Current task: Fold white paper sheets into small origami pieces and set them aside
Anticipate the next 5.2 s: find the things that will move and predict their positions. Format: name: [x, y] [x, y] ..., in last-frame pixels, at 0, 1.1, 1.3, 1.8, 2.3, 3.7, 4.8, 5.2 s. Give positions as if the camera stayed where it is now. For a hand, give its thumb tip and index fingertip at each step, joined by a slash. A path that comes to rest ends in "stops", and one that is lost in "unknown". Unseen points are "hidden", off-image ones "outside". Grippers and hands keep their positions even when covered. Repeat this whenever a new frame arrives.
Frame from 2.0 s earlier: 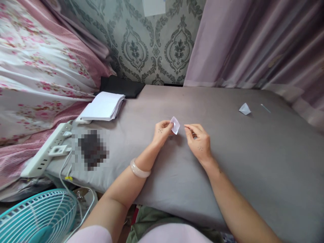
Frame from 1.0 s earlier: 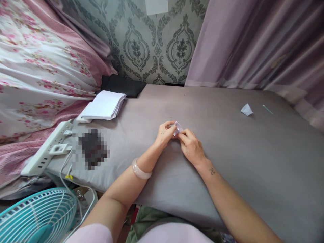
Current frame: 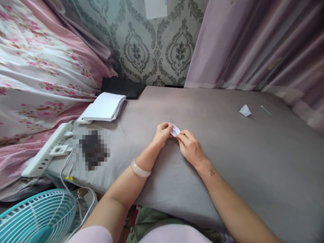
small white origami piece: [175, 130] [207, 117] [234, 113] [236, 109] stops
left hand: [175, 125]/[175, 127] [176, 125]/[175, 126] [176, 126]/[175, 127] [175, 126]/[175, 127] [174, 126]/[175, 127] [116, 117]/[119, 114] [112, 116]/[107, 113] [111, 117]/[106, 107]
right hand: [179, 138]/[174, 139] [211, 124]/[207, 124] [235, 121]/[229, 119] [238, 115]/[234, 114] [243, 122]/[243, 117] [179, 141]/[177, 139] stops

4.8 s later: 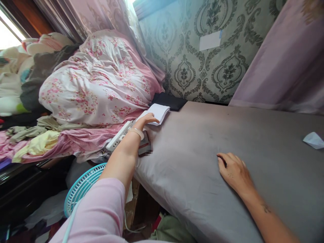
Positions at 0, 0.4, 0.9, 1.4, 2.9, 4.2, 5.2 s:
white paper sheet: hidden hidden hidden [158, 112] [227, 151] [228, 152] [241, 158]
left hand: [159, 122]/[155, 119] [159, 123]/[155, 115] [157, 121]/[156, 118] [153, 113]/[154, 112] [205, 132]/[208, 145] [224, 161]/[225, 158] [233, 151]/[229, 150]

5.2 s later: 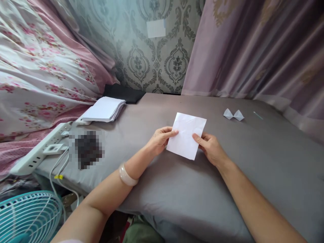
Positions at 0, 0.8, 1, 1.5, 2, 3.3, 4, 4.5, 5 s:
white paper sheet: [186, 136] [185, 140] [183, 137] [185, 134] [184, 135] [182, 135] [183, 136] [186, 135] [179, 133]
left hand: [180, 131]/[178, 131] [172, 138]/[178, 139] [173, 141]/[176, 142] [175, 137]/[172, 139] [174, 136]/[171, 139] [175, 138]/[180, 135] [175, 140]/[174, 132] [174, 137]/[173, 136] [174, 141]/[177, 139]
right hand: [195, 133]/[189, 133] [193, 143]/[187, 140] [193, 146]/[188, 144] [191, 138]/[195, 144] [191, 138]/[195, 144] [189, 143]/[177, 140] [191, 143]/[191, 137] [189, 141]/[193, 125] [190, 141]/[184, 140]

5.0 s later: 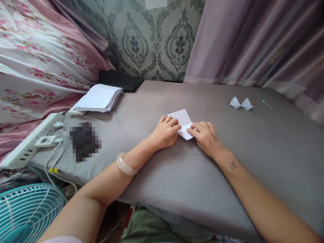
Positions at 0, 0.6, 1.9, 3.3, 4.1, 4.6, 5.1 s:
left hand: [177, 132]/[180, 130] [176, 131]/[176, 134] [175, 130]/[185, 129] [166, 121]/[166, 123] [169, 139]/[175, 134] [180, 138]/[182, 139] [182, 131]/[177, 132]
right hand: [194, 132]/[187, 131] [194, 131]/[193, 135] [193, 132]/[198, 136] [180, 138]/[179, 134] [186, 133]/[182, 133] [193, 142]/[183, 143] [195, 143]/[183, 144]

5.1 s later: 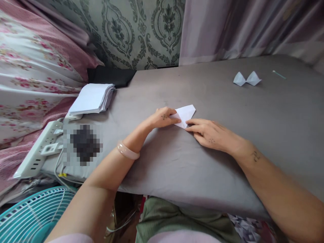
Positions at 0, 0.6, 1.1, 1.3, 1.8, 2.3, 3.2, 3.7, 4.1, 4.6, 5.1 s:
white paper sheet: [183, 115] [184, 115] [182, 115] [182, 116] [179, 116] [181, 115] [180, 115] [179, 113] [178, 113] [176, 112] [173, 113]
left hand: [181, 121]/[176, 123] [179, 122]/[173, 122] [176, 117]/[171, 118] [175, 117]/[169, 118] [167, 115]/[158, 111] [176, 119]/[180, 121] [167, 114]/[173, 113] [179, 123]/[179, 125] [182, 124]/[180, 126] [180, 124]/[180, 123] [180, 124]/[179, 119]
right hand: [196, 131]/[184, 133] [197, 130]/[183, 127] [194, 128]/[181, 130] [194, 128]/[182, 130] [195, 127]/[182, 129] [191, 129]/[182, 130] [189, 129]/[176, 127] [189, 129]/[179, 131] [186, 108]/[179, 106] [184, 109]/[180, 109] [182, 114]/[176, 116]

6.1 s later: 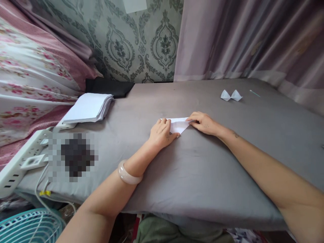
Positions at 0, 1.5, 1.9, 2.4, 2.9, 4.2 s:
left hand: [179, 134]/[171, 124] [159, 125]/[165, 121] [162, 123]/[164, 127] [157, 126]/[162, 130] [172, 121]/[167, 124] [167, 121]/[166, 120]
right hand: [190, 122]/[184, 123] [179, 129]/[177, 123] [179, 129]/[177, 123] [185, 129]/[188, 129] [176, 129]/[175, 121] [185, 122]/[184, 118]

